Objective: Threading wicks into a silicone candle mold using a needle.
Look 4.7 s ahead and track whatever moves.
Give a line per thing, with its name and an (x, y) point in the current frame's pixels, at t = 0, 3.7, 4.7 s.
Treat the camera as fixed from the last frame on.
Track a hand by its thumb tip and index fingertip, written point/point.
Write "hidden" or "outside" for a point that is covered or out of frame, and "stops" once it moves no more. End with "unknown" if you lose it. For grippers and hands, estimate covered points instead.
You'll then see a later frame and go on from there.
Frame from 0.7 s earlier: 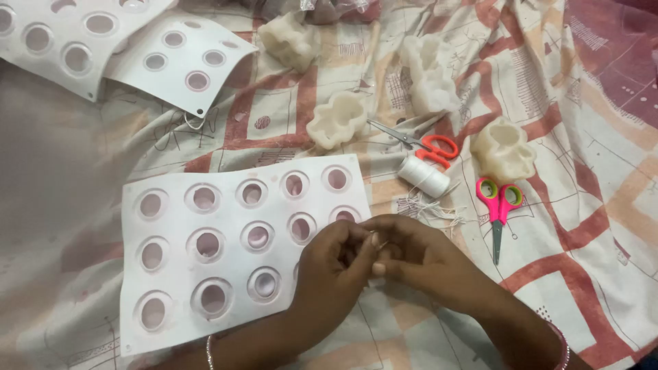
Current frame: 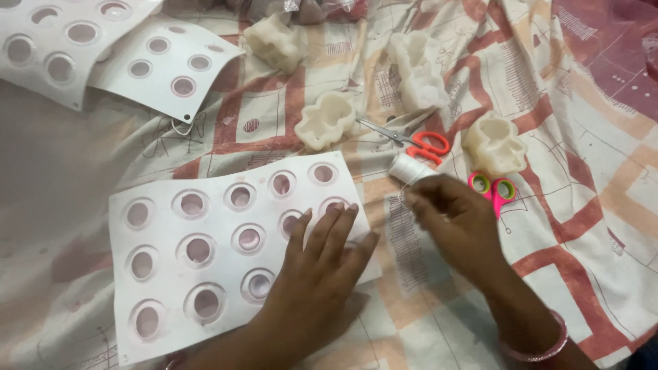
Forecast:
white 15-cavity silicone candle mold: (243, 252) (264, 251) (159, 206)
orange-handled scissors: (413, 142) (413, 142) (384, 134)
left hand: (372, 278)/(370, 229) (142, 182)/(157, 171) (254, 251)/(263, 185)

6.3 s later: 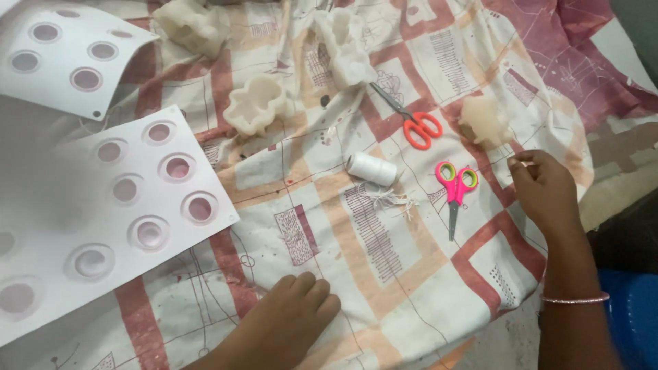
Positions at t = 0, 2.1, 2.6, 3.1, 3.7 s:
white thread spool: (372, 170) (372, 170) (463, 103) (412, 213) (412, 213)
left hand: (313, 327)/(319, 314) (221, 297)/(193, 234) (361, 296)/(360, 280) (370, 285)/(369, 274) (361, 288)/(371, 273)

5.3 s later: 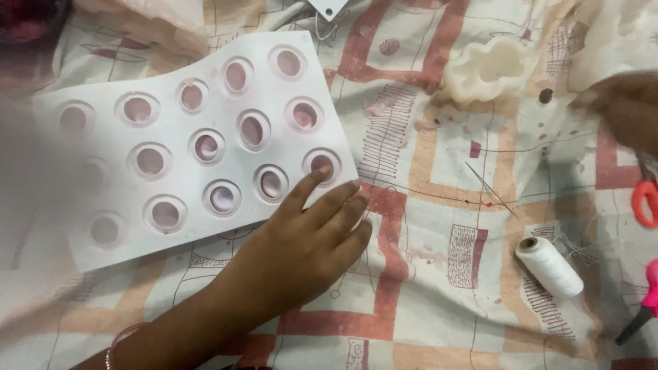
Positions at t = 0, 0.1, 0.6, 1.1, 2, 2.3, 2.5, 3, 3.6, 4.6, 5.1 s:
white 15-cavity silicone candle mold: (200, 149) (200, 149) (165, 166) (387, 222) (399, 222) stops
long metal needle: (490, 188) (486, 184) hidden hidden (425, 227) (402, 215) (412, 221) (420, 227) (451, 270) (480, 245) (472, 239)
short white wick: hidden hidden hidden hidden (443, 251) (433, 257) (434, 243) (456, 242) (469, 238) (524, 242) (506, 251)
left hand: (351, 244)/(360, 224) (350, 237)/(360, 202) (267, 143)/(276, 112) (494, 364)/(494, 326) (432, 271)/(436, 252) (420, 258)/(420, 253) (419, 262)/(410, 262) (398, 250)/(408, 265) (424, 261)/(427, 244) (441, 296)/(447, 284) (442, 298)/(446, 285)
right hand: (550, 134)/(548, 139) (512, 181)/(517, 180) (586, 229)/(593, 228) (657, 263)/(638, 261) (501, 230)/(442, 227) (458, 247)/(427, 233) (430, 257)/(430, 236) (460, 256)/(467, 244) (476, 247)/(477, 242) (542, 252)/(538, 251) (517, 259)/(518, 262)

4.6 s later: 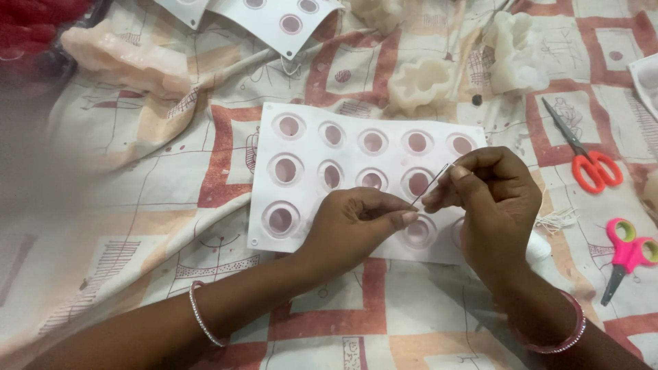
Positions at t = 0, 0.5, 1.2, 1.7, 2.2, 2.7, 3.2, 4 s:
long metal needle: (429, 185) (423, 181) (423, 184) (425, 186) (425, 185) (425, 187) (425, 187) (424, 205)
short white wick: (450, 165) (440, 171) (436, 175) (435, 174) (435, 174) (435, 172) (438, 168) (435, 181)
right hand: (463, 169)/(460, 168) (447, 175)/(449, 177) (445, 177)/(446, 178) (443, 178)/(446, 180) (440, 179)/(444, 181) (442, 178)/(444, 180) (446, 172)/(444, 175) (448, 172)/(436, 166)

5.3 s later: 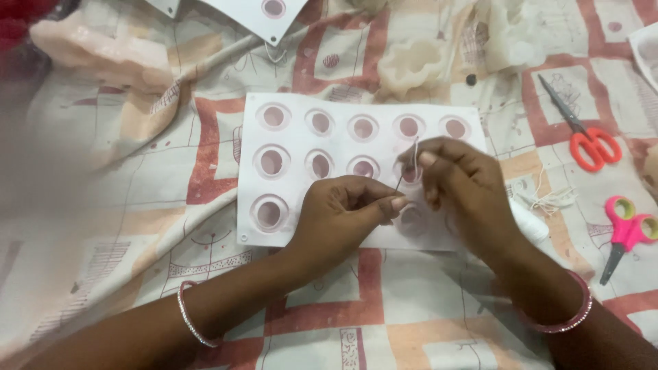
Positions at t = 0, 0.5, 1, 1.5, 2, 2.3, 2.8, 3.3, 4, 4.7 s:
white 15-cavity silicone candle mold: (362, 170) (364, 171) (366, 170) (363, 162) (363, 162) (359, 149) (356, 142) (361, 148) stops
long metal needle: (403, 175) (488, 115) (524, 104) (524, 100) (486, 105) (470, 133) (433, 198) (419, 194) (420, 197) hidden
short white wick: (415, 157) (566, 91) (635, 85) (635, 81) (545, 92) (527, 152) (488, 285) (485, 269) (474, 249) (429, 200)
left hand: (397, 205)/(402, 203) (401, 249)/(406, 187) (395, 207)/(396, 196) (377, 164)/(383, 179) (390, 167)/(396, 188) (375, 145)/(393, 159) (361, 136)/(380, 147) (364, 140)/(383, 147) (368, 144)/(386, 155) (365, 149)/(382, 144)
right hand: (434, 156)/(421, 152) (524, 101)/(522, 112) (586, 81)/(588, 86) (590, 81)/(593, 85) (518, 93)/(518, 97) (584, 106)/(584, 107) (446, 225)/(464, 232) (445, 212)/(465, 221) (435, 199)/(452, 204) (436, 171)/(444, 166)

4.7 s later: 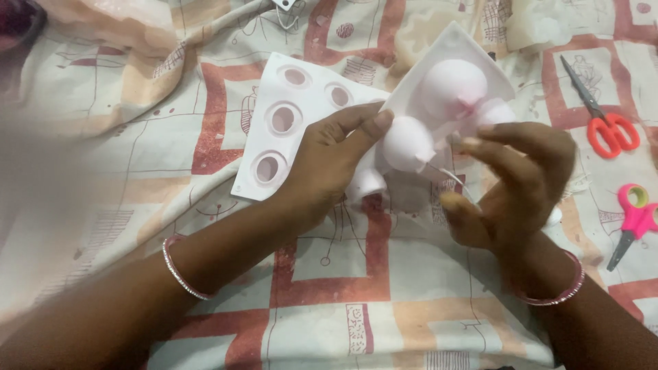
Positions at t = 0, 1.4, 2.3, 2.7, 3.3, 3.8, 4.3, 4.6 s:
white 15-cavity silicone candle mold: (375, 121) (380, 157) (381, 161) (381, 154) stops
long metal needle: hidden (421, 187) (406, 199) (417, 178) (421, 173) (421, 163) (424, 160) (425, 158)
short white wick: (450, 177) hidden hidden (398, 258) (393, 252) (395, 255) (398, 251) (395, 248)
left hand: (386, 120)/(403, 118) (405, 206)/(415, 207) (412, 220)/(412, 221) (409, 204)/(412, 191) (405, 194)/(410, 178) (400, 194)/(410, 181) (408, 196)/(411, 177) (407, 195)/(410, 178)
right hand: (460, 146)/(469, 141) (425, 175)/(420, 186) (413, 189)/(409, 194) (423, 159)/(418, 174) (435, 146)/(424, 160) (423, 174)/(417, 184) (427, 162)/(422, 171) (431, 156)/(425, 166)

